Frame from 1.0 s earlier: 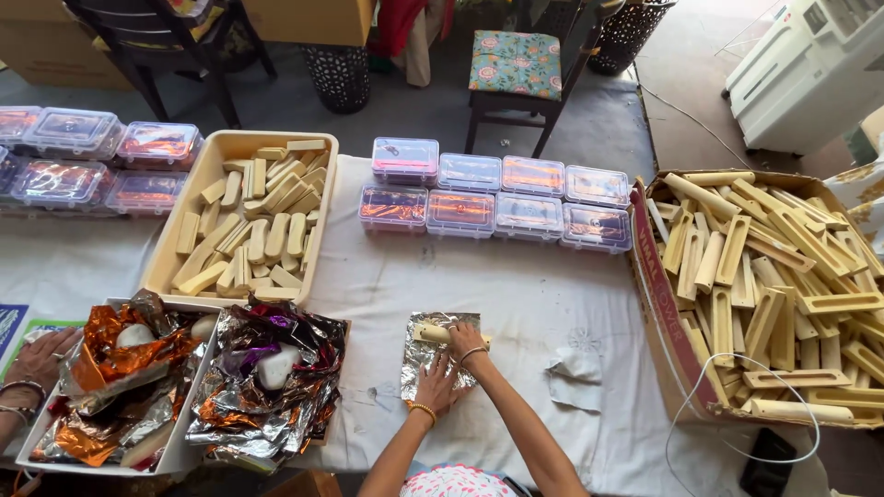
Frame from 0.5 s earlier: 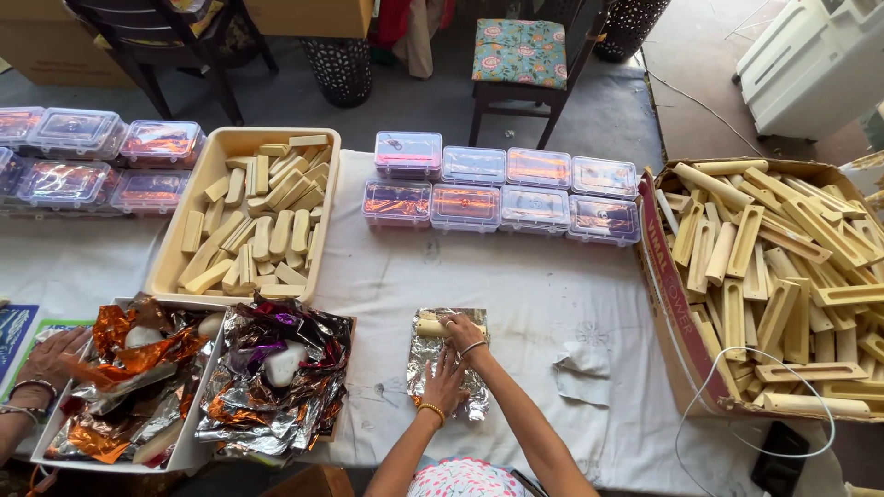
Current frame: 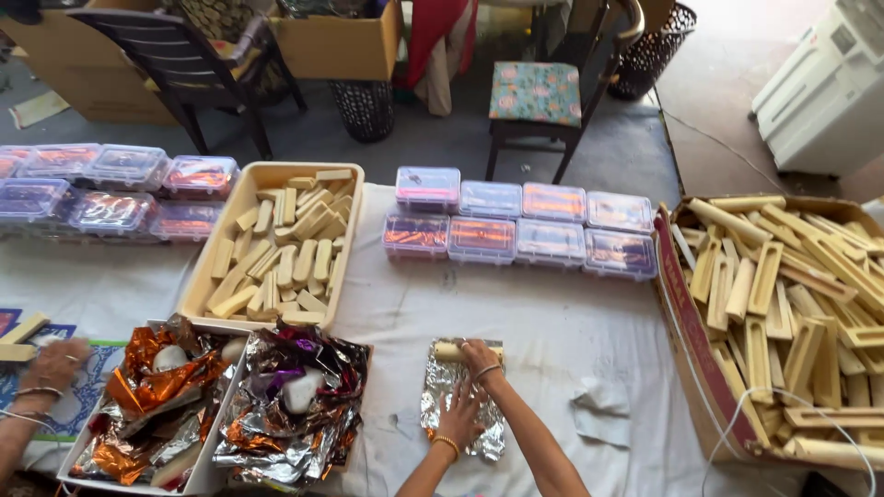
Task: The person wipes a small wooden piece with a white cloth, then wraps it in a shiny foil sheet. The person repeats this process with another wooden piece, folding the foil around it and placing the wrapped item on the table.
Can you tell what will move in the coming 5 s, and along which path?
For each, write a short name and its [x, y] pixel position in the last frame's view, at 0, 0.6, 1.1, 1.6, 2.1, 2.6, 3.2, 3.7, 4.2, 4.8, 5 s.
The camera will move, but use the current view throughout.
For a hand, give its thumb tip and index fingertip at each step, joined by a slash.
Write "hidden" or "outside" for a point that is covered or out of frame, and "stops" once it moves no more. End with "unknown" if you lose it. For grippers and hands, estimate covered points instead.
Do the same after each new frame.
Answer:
left hand: [485, 431]/[482, 387] [489, 433]/[486, 388] [459, 385]/[453, 370] [442, 359]/[449, 346] [444, 360]/[446, 357] [446, 368]/[442, 354] [450, 366]/[448, 345] [448, 372]/[449, 342] [444, 368]/[448, 355] [450, 375]/[450, 358] [449, 375]/[447, 362]
right hand: [465, 358]/[456, 341] [468, 364]/[463, 335] [468, 369]/[467, 351] [473, 362]/[470, 350] [469, 363]/[470, 352] [471, 368]/[470, 359] [469, 367]/[467, 347] [468, 369]/[466, 354] stops

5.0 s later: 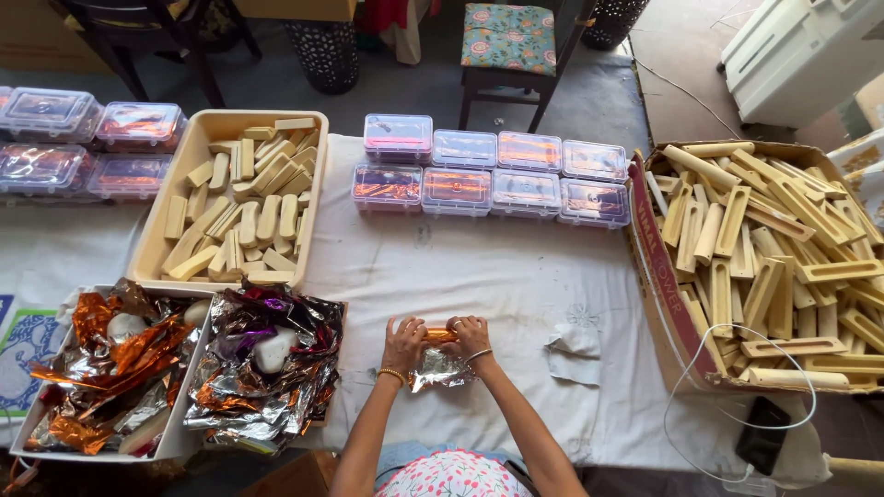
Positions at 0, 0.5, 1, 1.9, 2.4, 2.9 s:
left hand: [427, 342]/[425, 329] [434, 343]/[427, 324] [435, 341]/[429, 330] [425, 356]/[404, 333] [428, 347]/[425, 336] [427, 355]/[434, 339]

